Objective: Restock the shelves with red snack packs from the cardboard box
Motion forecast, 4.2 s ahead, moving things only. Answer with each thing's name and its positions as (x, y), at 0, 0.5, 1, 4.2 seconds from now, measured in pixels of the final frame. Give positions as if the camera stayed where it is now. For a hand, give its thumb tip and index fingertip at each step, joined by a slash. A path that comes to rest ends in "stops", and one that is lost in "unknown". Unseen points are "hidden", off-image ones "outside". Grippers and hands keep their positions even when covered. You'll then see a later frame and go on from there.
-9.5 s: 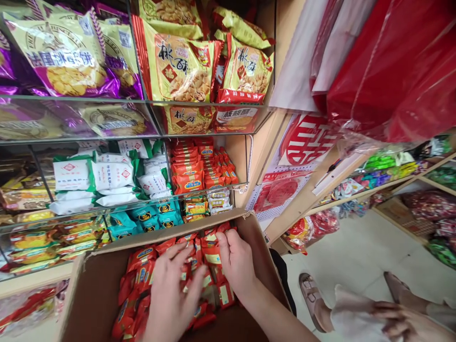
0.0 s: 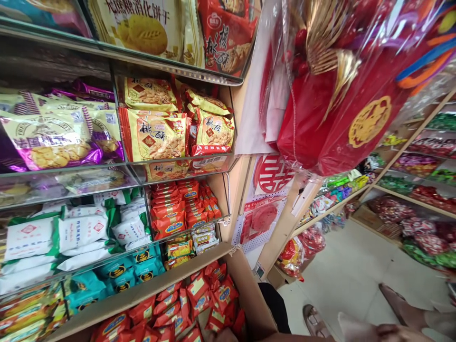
bunch of red snack packs: hidden hidden (188, 324) (187, 191)

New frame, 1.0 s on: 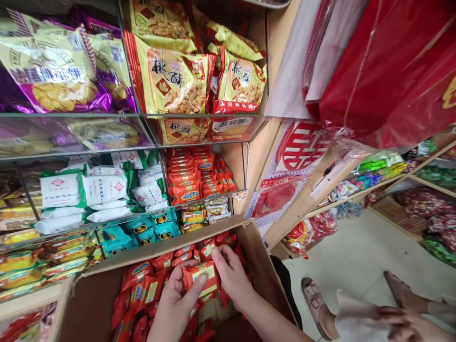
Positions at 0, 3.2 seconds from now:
bunch of red snack packs: (202, 278) (200, 162)
right hand: (214, 251)/(213, 262) (208, 173)/(200, 156)

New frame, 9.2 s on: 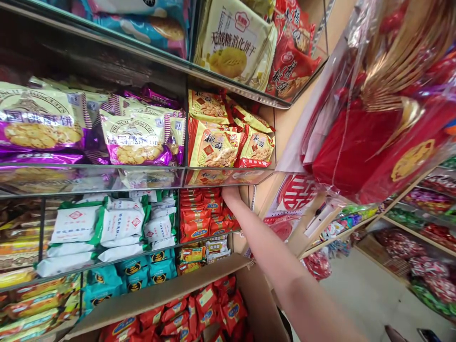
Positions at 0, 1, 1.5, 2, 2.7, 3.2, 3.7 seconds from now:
right hand: (220, 178)/(218, 174) (218, 171)/(218, 168) (232, 335)/(223, 311) outside/(221, 313) (235, 304)/(234, 328) (233, 309)/(226, 324) (226, 317)/(223, 326)

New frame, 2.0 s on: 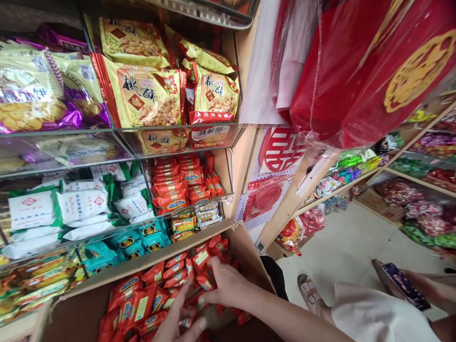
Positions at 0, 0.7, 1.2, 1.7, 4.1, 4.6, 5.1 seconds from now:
bunch of red snack packs: hidden (198, 295) (191, 303) (204, 301) (192, 176) stops
right hand: (205, 304)/(208, 270) (211, 263)/(212, 281) (209, 267)/(205, 279) (200, 274)/(200, 281) (181, 303)/(188, 293) (181, 332)/(175, 315) (183, 301)/(184, 292)

